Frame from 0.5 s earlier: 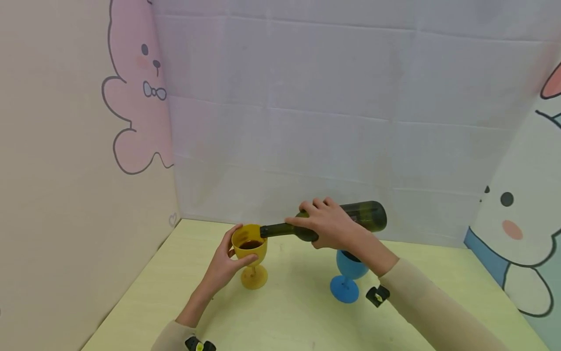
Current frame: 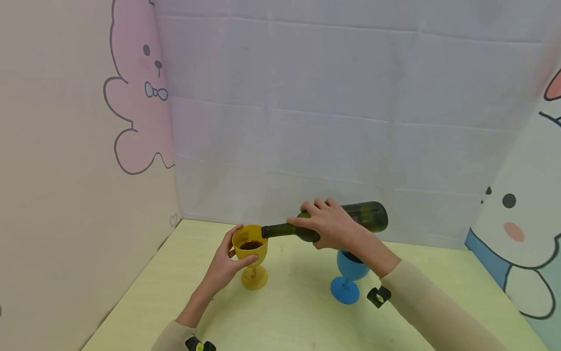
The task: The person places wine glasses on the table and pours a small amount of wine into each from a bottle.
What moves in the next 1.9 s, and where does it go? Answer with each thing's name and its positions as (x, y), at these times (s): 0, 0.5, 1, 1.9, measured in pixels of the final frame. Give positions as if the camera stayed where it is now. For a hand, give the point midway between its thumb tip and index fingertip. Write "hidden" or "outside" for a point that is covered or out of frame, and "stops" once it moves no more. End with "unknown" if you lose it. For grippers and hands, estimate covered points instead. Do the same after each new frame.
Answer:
dark green wine bottle: (335, 220) (335, 220) (338, 216) (362, 206)
right hand: (299, 233) (300, 231) (305, 221) (353, 208)

